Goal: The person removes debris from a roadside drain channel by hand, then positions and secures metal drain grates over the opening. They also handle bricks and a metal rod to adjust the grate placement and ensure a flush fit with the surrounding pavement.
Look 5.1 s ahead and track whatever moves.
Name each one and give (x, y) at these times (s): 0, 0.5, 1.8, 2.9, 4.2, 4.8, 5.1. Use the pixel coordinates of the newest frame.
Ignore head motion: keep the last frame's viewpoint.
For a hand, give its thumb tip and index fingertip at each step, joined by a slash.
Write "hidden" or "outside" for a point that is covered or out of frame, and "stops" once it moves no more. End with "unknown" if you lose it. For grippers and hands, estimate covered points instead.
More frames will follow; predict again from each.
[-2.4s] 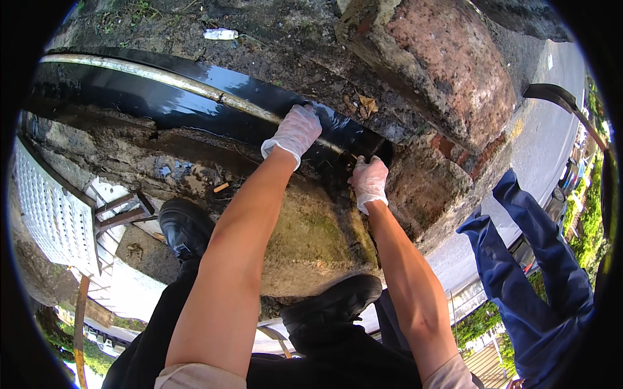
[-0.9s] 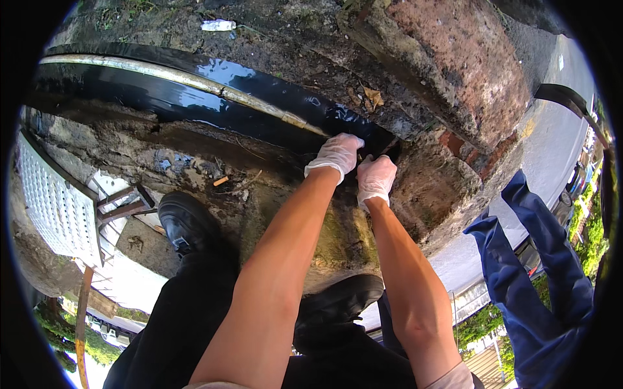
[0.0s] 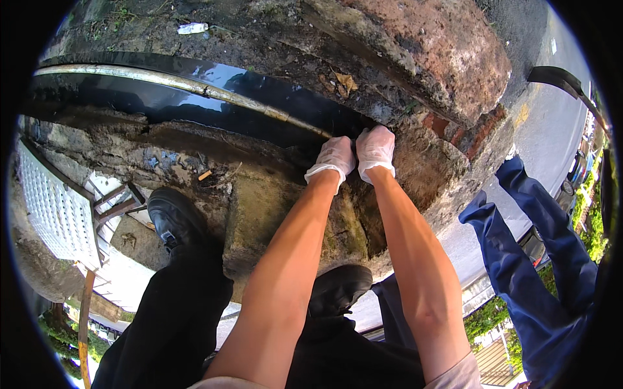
perforated metal drain grate with rust stain: (58, 206) (58, 206) (58, 206) (58, 206) (63, 190) (54, 195) (41, 194)
left hand: (351, 154)/(345, 151) (344, 155)/(344, 146) (335, 144)/(333, 130) outside (72, 217)/(80, 209) (69, 233)/(69, 219) (58, 234)/(57, 213)
right hand: (365, 132)/(367, 139) (359, 132)/(364, 140) (392, 227)/(397, 236) outside (131, 275)/(167, 291) (221, 342)/(244, 339) (205, 347)/(228, 337)

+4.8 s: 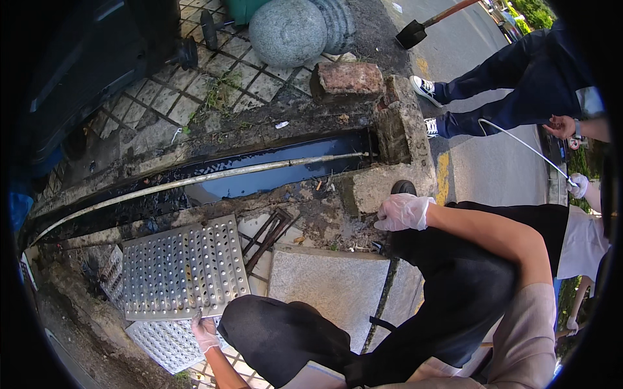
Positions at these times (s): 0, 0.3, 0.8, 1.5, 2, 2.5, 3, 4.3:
perforated metal drain grate with rust stain: (183, 270) (195, 233) (253, 161) (255, 170) (251, 182) (248, 182) stops
left hand: (198, 314)/(196, 304) (203, 283)/(199, 268) (245, 215)/(245, 208) (205, 212)/(208, 206) (204, 220)/(208, 213) (208, 219)/(210, 210) (211, 215)/(215, 216) (213, 223)/(218, 226)
right hand: (378, 224)/(388, 221) (372, 237)/(381, 234) (307, 173)/(300, 168) (312, 177)/(307, 179) (307, 211)/(311, 211) (313, 216)/(320, 218) (325, 234)/(330, 232) (293, 247)/(292, 245)

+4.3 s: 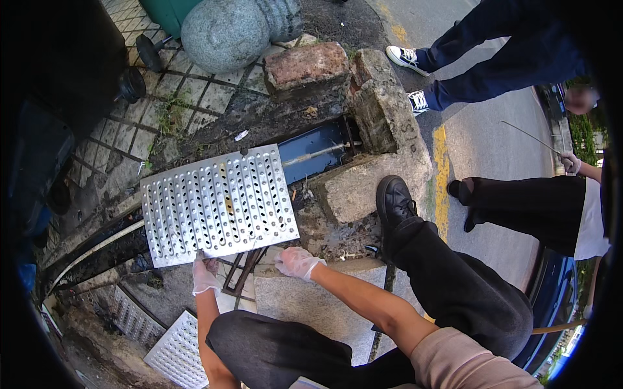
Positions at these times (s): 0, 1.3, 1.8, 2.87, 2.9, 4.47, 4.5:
perforated metal drain grate with rust stain: (218, 205) (231, 170) (214, 169) (209, 195) (208, 197) (198, 327) (199, 327)
left hand: (198, 250)/(204, 251) (208, 215)/(204, 204) (180, 216)/(178, 210) (190, 254)/(184, 246) (189, 254)/(183, 246) (192, 363)/(193, 355) (193, 364)/(195, 357)
right hand: (278, 266)/(278, 262) (308, 184)/(308, 184) (365, 135)/(364, 126) (331, 70)/(308, 47) (331, 70)/(307, 47) (334, 73)/(336, 46) (335, 75)/(337, 48)

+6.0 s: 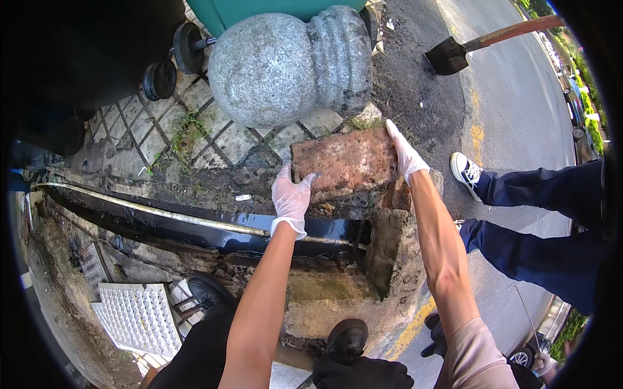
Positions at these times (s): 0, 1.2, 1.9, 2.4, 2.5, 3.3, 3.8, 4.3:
large reddish brick block: (345, 163) (311, 212) outside outside outside outside hidden hidden
left hand: (308, 176)/(290, 161) (260, 189)/(259, 198) (173, 363)/(204, 365) outside/(168, 380) outside/(163, 388) outside (142, 360)/(145, 356) (146, 341)/(150, 332)
right hand: (388, 120)/(377, 131) (340, 216)/(368, 180) unknown

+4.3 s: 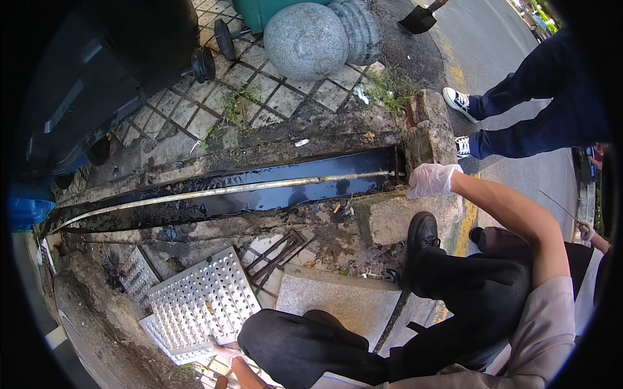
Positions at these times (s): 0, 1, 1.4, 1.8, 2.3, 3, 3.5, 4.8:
perforated metal drain grate with rust stain: (202, 302) (324, 148) (349, 145) (332, 141) (324, 148) (340, 159) (340, 158) (294, 156)
left hand: (210, 337)/(212, 327) (322, 177)/(323, 169) (349, 183)/(350, 181) (318, 180)/(324, 183) (261, 180)/(267, 180) (280, 198)/(286, 195) (285, 198)/(293, 198) (226, 156)/(226, 161)
right hand: (410, 198)/(419, 192) (427, 231)/(426, 231) (431, 233)/(429, 235) (425, 233)/(421, 228) (422, 237)/(420, 234) (412, 238)/(410, 238) (417, 230)/(415, 230) (375, 166)/(380, 166)

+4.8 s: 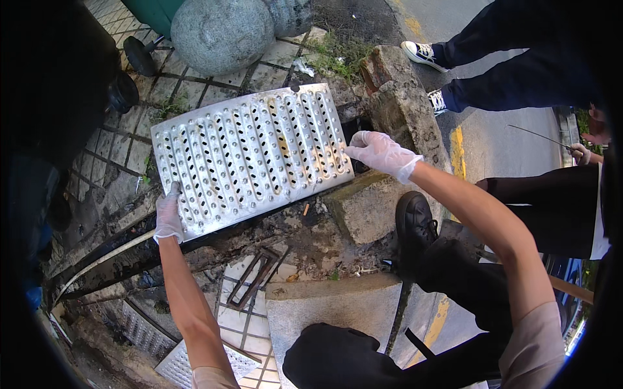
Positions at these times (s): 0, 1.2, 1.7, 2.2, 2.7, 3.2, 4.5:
perforated metal drain grate with rust stain: (251, 159) (242, 196) (238, 199) (245, 194) (245, 191) (248, 191) (256, 191)
left hand: (176, 182)/(180, 186) (172, 231)/(175, 231) (168, 234)/(170, 236) (176, 224)/(175, 230) (197, 225)/(166, 220) (202, 231)/(167, 220) (209, 220)/(200, 205)
right hand: (345, 152)/(353, 149) (294, 167)/(316, 168) (294, 170)/(314, 172) (303, 166)/(321, 166) (307, 164)/(320, 165) (313, 175)/(325, 164) (502, 213)/(500, 198)

